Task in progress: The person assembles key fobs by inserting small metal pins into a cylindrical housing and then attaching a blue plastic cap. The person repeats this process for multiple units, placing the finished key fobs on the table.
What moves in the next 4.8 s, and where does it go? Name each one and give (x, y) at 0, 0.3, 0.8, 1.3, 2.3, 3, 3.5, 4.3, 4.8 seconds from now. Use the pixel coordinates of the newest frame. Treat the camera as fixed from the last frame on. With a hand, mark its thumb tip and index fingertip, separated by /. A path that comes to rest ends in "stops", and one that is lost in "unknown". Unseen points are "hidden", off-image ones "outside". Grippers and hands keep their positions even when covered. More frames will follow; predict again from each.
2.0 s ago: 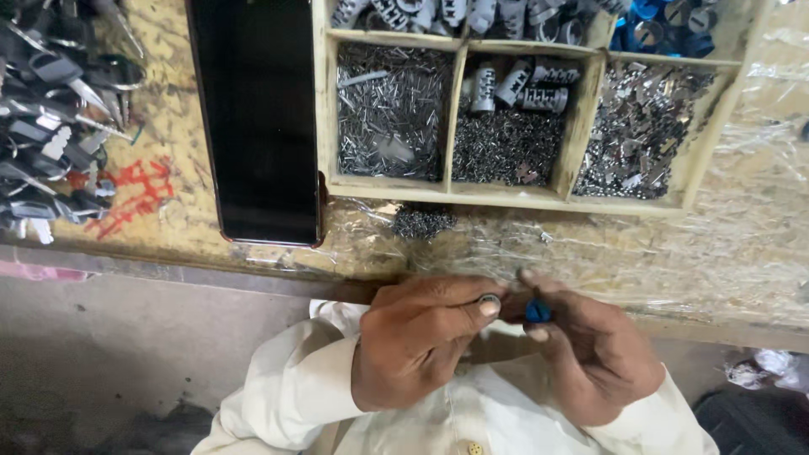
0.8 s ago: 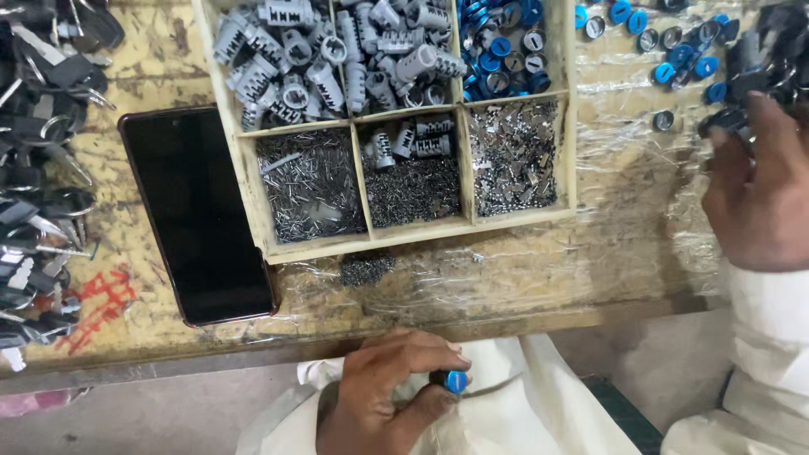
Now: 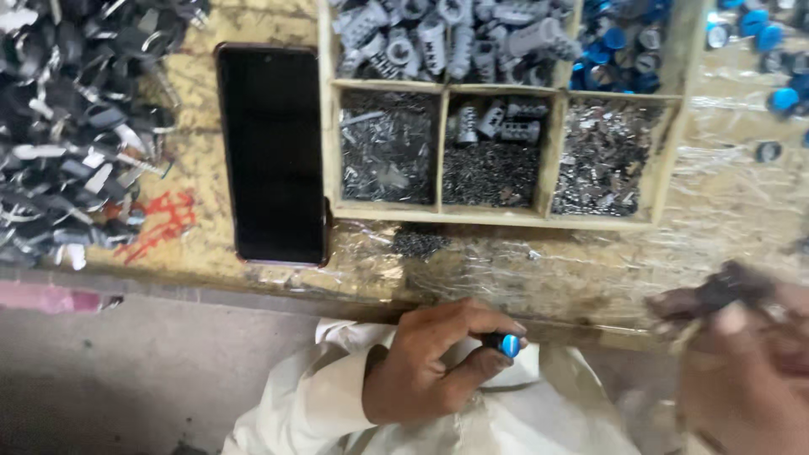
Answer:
black keys on a ring: (718, 294) (616, 342) (560, 357) (521, 325) hidden hidden hidden hidden hidden
small metal shutter plate: hidden hidden hidden hidden hidden hidden hidden (523, 261) (516, 304)
left hand: (505, 360)/(510, 330) (492, 349)/(494, 322) (484, 350)/(488, 320) (507, 367)/(495, 324) (492, 384)/(480, 314) (494, 383)/(482, 323) (467, 377)/(456, 375) (479, 386)/(489, 379) (471, 365)/(478, 350)
right hand: (699, 306)/(710, 271) (571, 355)/(595, 333) (565, 347)/(544, 309) (518, 367)/(541, 318) (559, 272)/(562, 259) (544, 294)/(542, 276) (530, 312)/(530, 269) (551, 291)/(541, 265) (553, 373)/(550, 355)

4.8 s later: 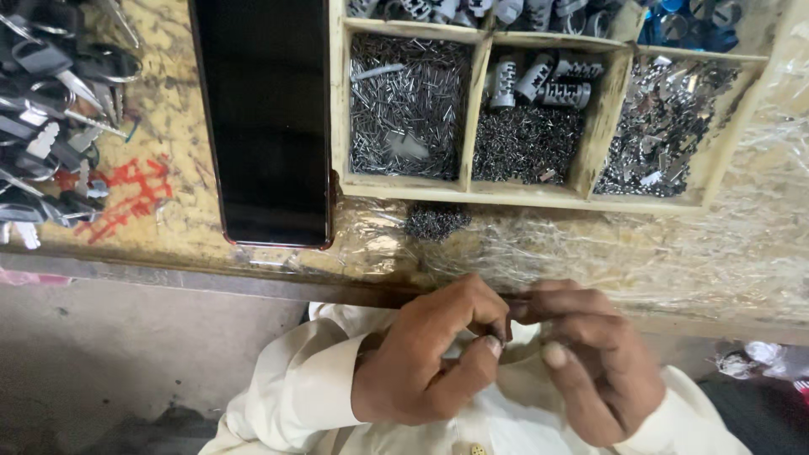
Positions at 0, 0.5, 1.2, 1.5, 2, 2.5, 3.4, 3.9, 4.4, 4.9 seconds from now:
small metal shutter plate: (526, 282) (517, 332) hidden hidden hidden hidden (517, 319) (516, 324) stops
left hand: (481, 347)/(488, 331) (504, 336)/(502, 326) (477, 327)/(474, 316) (501, 326)/(499, 307) (502, 317)/(499, 302) (495, 306)/(495, 289) (504, 320)/(508, 317) (502, 322)/(505, 314) (506, 332)/(511, 322) (507, 334)/(509, 324)
right hand: (563, 353)/(561, 335) (537, 336)/(536, 327) (543, 285)/(536, 222) (499, 175)/(453, 155) (505, 181)/(454, 153) (472, 162)/(456, 137) (528, 315)/(540, 313) (531, 324)/(549, 310) (529, 347)/(539, 321) (535, 341)/(544, 336)

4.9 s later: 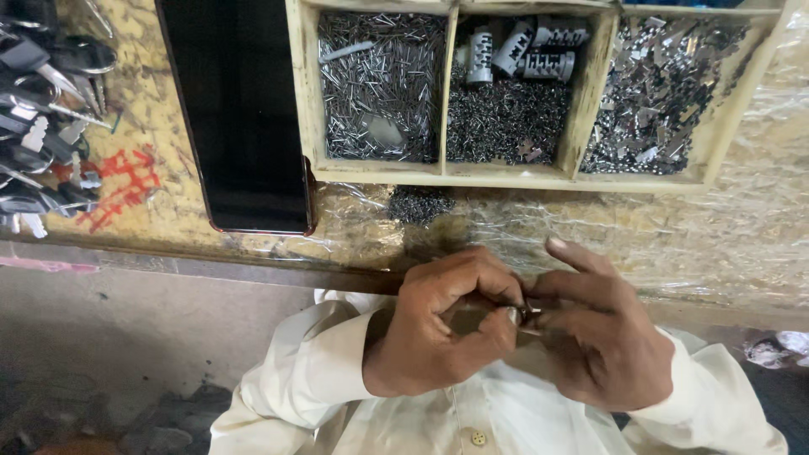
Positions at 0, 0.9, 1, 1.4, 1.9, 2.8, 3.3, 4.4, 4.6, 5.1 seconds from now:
grey lock cylinder: (480, 57) (506, 235) (509, 251) (518, 310) (529, 336) (500, 354) (481, 365) (484, 316) (475, 319) (452, 328)
blue lock cap: outside outside outside outside outside outside outside (491, 314) (474, 314) (478, 337)
left hand: (505, 319)/(507, 310) (504, 300)/(507, 288) (500, 294)/(505, 284) (495, 336)/(497, 328) (500, 340)/(499, 332) (559, 369)/(572, 340) (487, 365)/(485, 351) (460, 316)/(469, 289) (487, 334)/(485, 268) (469, 348)/(475, 322)
right hand: (539, 327)/(546, 322) (542, 106)/(528, 86) (534, 101)/(523, 80) (525, 327)/(518, 280) (542, 334)/(551, 312) (517, 327)/(552, 309) outside (502, 304)/(524, 281) (504, 337)/(508, 332) outside

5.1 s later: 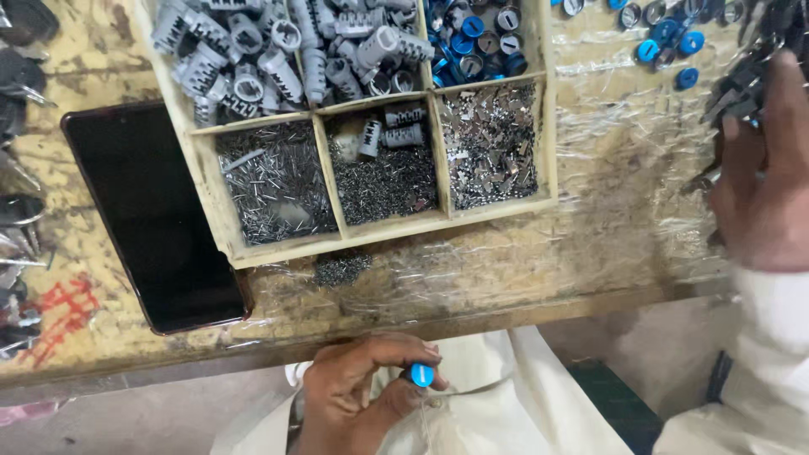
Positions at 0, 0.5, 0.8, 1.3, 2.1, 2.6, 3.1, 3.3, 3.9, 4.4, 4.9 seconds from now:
grey lock cylinder: (408, 373) (440, 370) (424, 351) hidden hidden hidden hidden hidden hidden hidden hidden
blue lock cap: (422, 374) (449, 375) (419, 352) hidden hidden hidden hidden hidden hidden hidden hidden
black keys on a ring: hidden hidden (498, 357) (461, 359) hidden hidden hidden hidden hidden hidden hidden
left hand: (429, 388)/(431, 362) (455, 386)/(457, 358) (444, 357)/(443, 323) (438, 368)/(437, 337) (456, 382)/(424, 303) (460, 365)/(441, 308) (466, 448)/(466, 417) (398, 376)/(412, 363) (422, 362)/(427, 353) (438, 361)/(434, 348) (446, 355)/(452, 352)
right hand: (714, 148)/(742, 92) (690, 225)/(740, 194) (523, 349)/(530, 325) (479, 361)/(476, 347) (545, 185)/(520, 161) (570, 172)/(563, 165) (485, 413)/(494, 417) (507, 343)/(511, 330) (487, 304)/(483, 287) (476, 354)/(470, 335) (487, 345)/(477, 336)

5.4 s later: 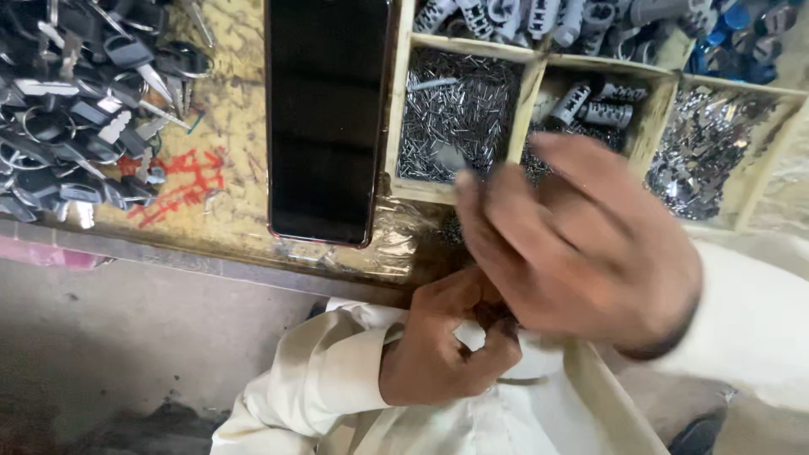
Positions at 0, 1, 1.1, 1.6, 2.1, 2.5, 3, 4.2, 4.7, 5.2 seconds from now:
grey lock cylinder: (608, 115) (608, 115) (608, 115) (608, 115) (608, 115) hidden hidden (545, 352) (529, 382) (533, 382)
small metal shutter plate: hidden hidden hidden (544, 349) (539, 346) (535, 344) (538, 331) hidden hidden hidden
left hand: (504, 332)/(501, 314) (514, 329)/(518, 322) (518, 332)/(521, 329) (527, 352)/(532, 346) (528, 356)/(531, 343) (516, 343)/(521, 331) (523, 338)/(531, 326) (501, 365)/(508, 355) (503, 391)/(491, 381) (578, 383)/(580, 349)
right hand: (503, 208)/(470, 181) (564, 332)/(578, 330) (560, 333)/(572, 334) (544, 357)/(570, 352) (526, 362)/(562, 335) (618, 164)/(597, 142) (616, 158)/(598, 124) (560, 357)/(564, 304) (550, 398)/(538, 352) (547, 357)/(587, 349)

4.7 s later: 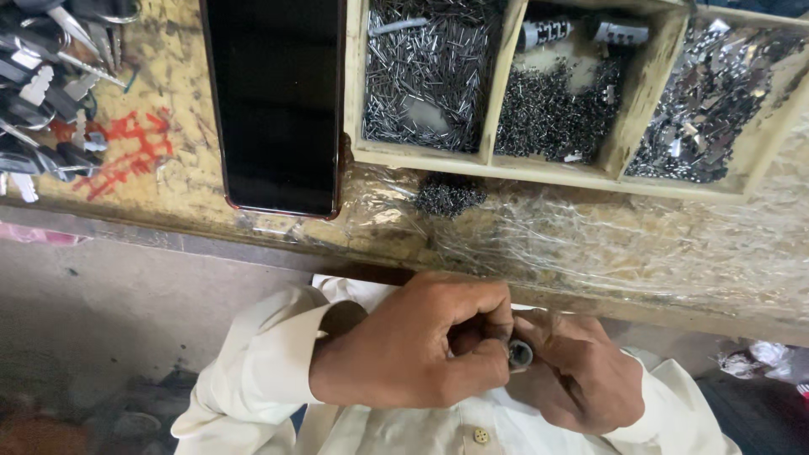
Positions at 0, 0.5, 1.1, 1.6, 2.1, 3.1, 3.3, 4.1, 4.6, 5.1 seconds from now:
grey lock cylinder: (518, 354) (518, 355) (518, 356) (498, 299) (504, 319) (493, 342) (495, 345) (476, 346) (481, 350) (492, 351)
blue lock cap: hidden hidden outside (559, 302) (519, 315) (498, 347) (501, 349) (476, 350) (482, 355) (493, 356)
keys with blue-capped lock cylinders: hidden hidden hidden hidden hidden outside outside (673, 216) (681, 220) (681, 220)
left hand: (488, 365)/(477, 354) (565, 358)/(568, 323) (518, 364)/(509, 353) (489, 313)/(491, 307) (497, 321)/(511, 288) (504, 360)/(505, 338) (502, 365)/(503, 343) (472, 361)/(485, 340) (480, 363)/(490, 343) (495, 370)/(499, 346)
right hand: (540, 368)/(529, 323) (536, 329)/(576, 322) (790, 208)/outside (576, 315)/(582, 290) (531, 328)/(542, 310) outside outside (708, 267)/(797, 230) (742, 281)/(799, 244) (805, 259)/outside

